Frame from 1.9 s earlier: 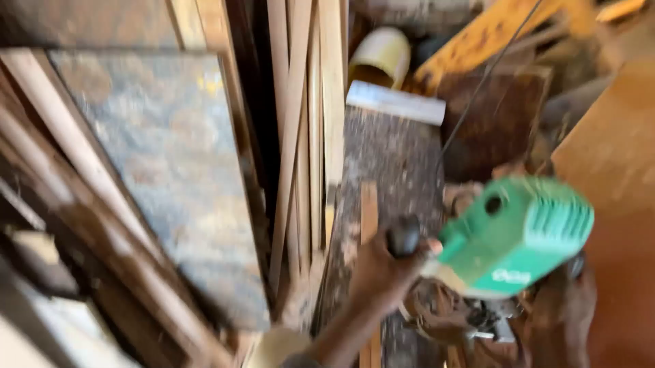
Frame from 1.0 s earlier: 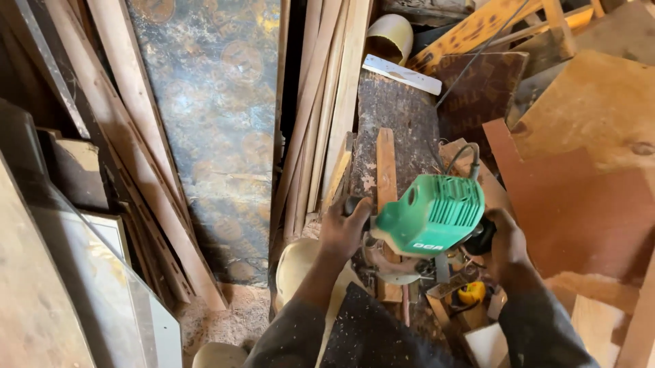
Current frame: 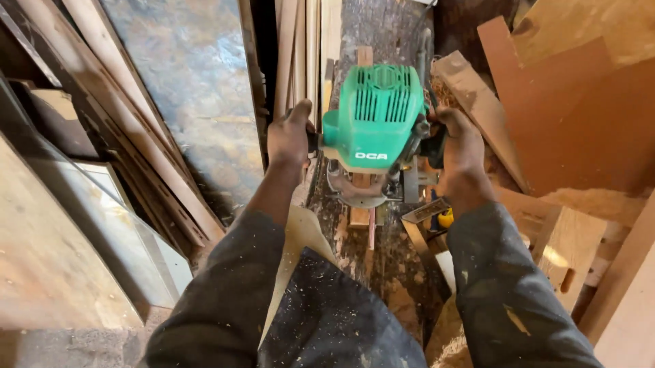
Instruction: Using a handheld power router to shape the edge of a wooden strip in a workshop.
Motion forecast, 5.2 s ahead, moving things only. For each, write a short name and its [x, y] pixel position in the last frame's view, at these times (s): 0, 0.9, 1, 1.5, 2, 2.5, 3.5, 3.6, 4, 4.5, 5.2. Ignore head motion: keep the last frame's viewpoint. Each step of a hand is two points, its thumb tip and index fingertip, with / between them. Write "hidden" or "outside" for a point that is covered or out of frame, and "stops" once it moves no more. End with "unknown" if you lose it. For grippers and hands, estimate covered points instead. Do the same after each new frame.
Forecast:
green DCA power router: [375, 131] [370, 141] [368, 142] [370, 147] [373, 147] [369, 139] [359, 141] [359, 140] [361, 142] [361, 146] [355, 148]
left hand: [305, 107]/[311, 130] [303, 120]/[314, 121] [303, 119]/[315, 119] [303, 118]/[316, 120] [306, 124]/[317, 125] [296, 120]/[309, 121] [283, 122]/[296, 125] [283, 121]/[296, 125] [281, 125]/[293, 131] stops
right hand: [433, 114]/[430, 123] [428, 126]/[419, 136] [429, 125]/[418, 134] [433, 127]/[426, 123] [430, 131]/[422, 127] [436, 123]/[426, 118] [430, 120]/[419, 119] [431, 121]/[419, 119] [427, 121]/[417, 119] [426, 129]/[420, 131] [423, 130]/[417, 132]

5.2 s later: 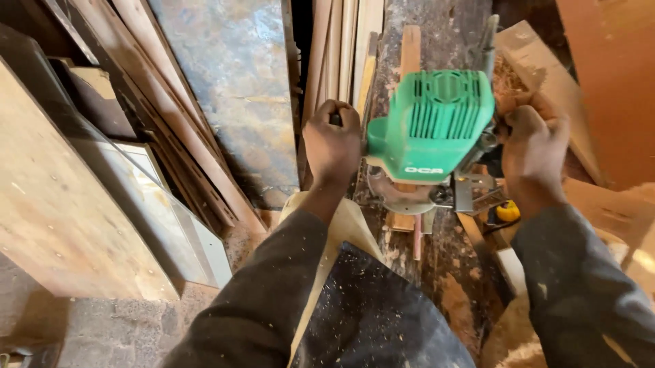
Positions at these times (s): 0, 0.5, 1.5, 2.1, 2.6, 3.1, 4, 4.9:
left hand: [346, 112]/[355, 119] [343, 107]/[357, 103] [344, 116]/[358, 118] [346, 114]/[353, 118] [343, 112]/[356, 112] [336, 108]/[350, 106] [337, 109]/[353, 110] [349, 118]/[362, 121]
right hand: [514, 118]/[509, 120] [518, 121]/[509, 121] [500, 122]/[485, 122] [507, 122]/[502, 123] [519, 122]/[510, 119] [524, 116]/[512, 117] [520, 118]/[503, 114] [512, 125]/[497, 125]

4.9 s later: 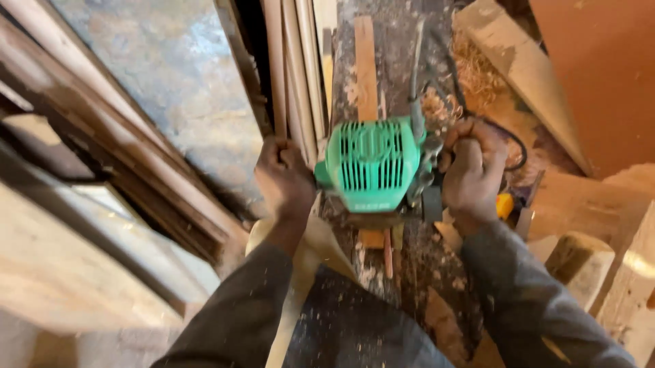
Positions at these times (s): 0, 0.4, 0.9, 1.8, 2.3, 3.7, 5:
green DCA power router: [372, 171] [369, 169] [361, 167] [373, 164] [368, 160] [371, 143] [361, 146]
left hand: [284, 156]/[300, 157] [280, 152]/[297, 154] [269, 149]/[285, 151] [273, 143]/[291, 143] [278, 143]/[295, 139] [286, 134]/[300, 134] [273, 126]/[291, 132]
right hand: [462, 147]/[444, 150] [461, 143]/[442, 144] [471, 129]/[458, 140] [471, 132]/[450, 133] [459, 128]/[441, 129] [461, 119]/[447, 117] [465, 110]/[452, 119]

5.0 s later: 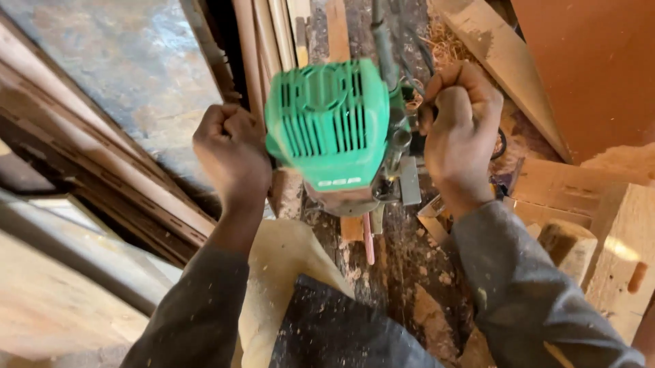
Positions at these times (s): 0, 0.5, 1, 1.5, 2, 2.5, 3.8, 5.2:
green DCA power router: [334, 138] [341, 135] [344, 140] [341, 152] [333, 144] [338, 128] [346, 140] [339, 121]
left hand: [234, 121]/[255, 126] [236, 117]/[258, 119] [246, 130]/[265, 133] [254, 136]/[272, 139] [245, 133]/[260, 134] [227, 122]/[248, 123] [242, 130]/[260, 131] [217, 112]/[239, 119]
right hand: [445, 93]/[431, 103] [454, 96]/[432, 100] [444, 101]/[432, 113] [438, 115]/[427, 121] [434, 105]/[425, 110] [446, 87]/[434, 100] [438, 101]/[425, 105] [450, 74]/[434, 86]

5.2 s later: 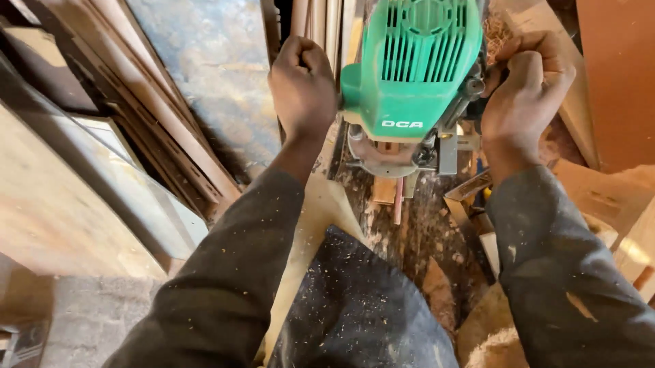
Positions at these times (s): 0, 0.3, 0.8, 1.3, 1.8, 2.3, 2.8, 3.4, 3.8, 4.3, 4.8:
green DCA power router: [411, 82] [410, 88] [403, 109] [401, 93] [411, 95] [407, 92] [405, 89] [401, 95] [406, 79] [404, 96] [404, 76]
left hand: [305, 53]/[321, 64] [308, 58]/[325, 69] [317, 77]/[330, 82] [311, 64]/[329, 66] [324, 62]/[340, 66] [319, 64]/[338, 68] [318, 59]/[336, 62] [323, 72]/[336, 73] [314, 50]/[335, 52] [319, 68]/[334, 69] [309, 45]/[329, 49]
right hand: [521, 56]/[505, 64] [512, 69]/[500, 67] [489, 88]/[475, 84] [513, 68]/[493, 61] [520, 71]/[503, 69] [516, 68]/[499, 65] [524, 62]/[504, 59] [498, 74]/[481, 71] [523, 54]/[503, 47] [498, 69]/[482, 66] [521, 50]/[501, 44]

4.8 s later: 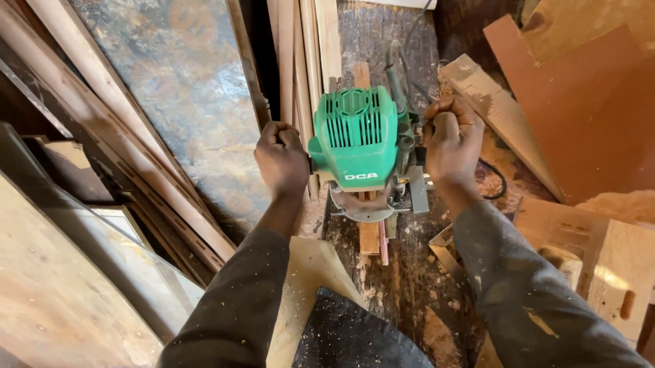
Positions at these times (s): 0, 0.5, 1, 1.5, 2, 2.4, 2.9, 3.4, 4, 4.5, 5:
green DCA power router: [358, 149] [366, 161] [358, 156] [375, 158] [371, 169] [373, 187] [364, 212] [378, 165] [358, 204] [364, 206] [357, 216]
left hand: [282, 135]/[298, 136] [293, 149]/[309, 151] [280, 143]/[298, 147] [289, 138]/[303, 142] [275, 154]/[289, 163] [271, 170]/[283, 182] [281, 193]/[298, 199] [276, 139]/[292, 144] [255, 188]/[271, 193] [261, 194]/[272, 205] [274, 208]/[283, 211]
right hand: [442, 121]/[425, 119] [434, 135]/[419, 134] [439, 126]/[422, 128] [449, 130]/[433, 132] [444, 148]/[434, 150] [448, 162]/[434, 169] [430, 186]/[417, 191] [465, 137]/[467, 138] [436, 181]/[426, 186] [443, 183]/[433, 190] [427, 192]/[415, 197]

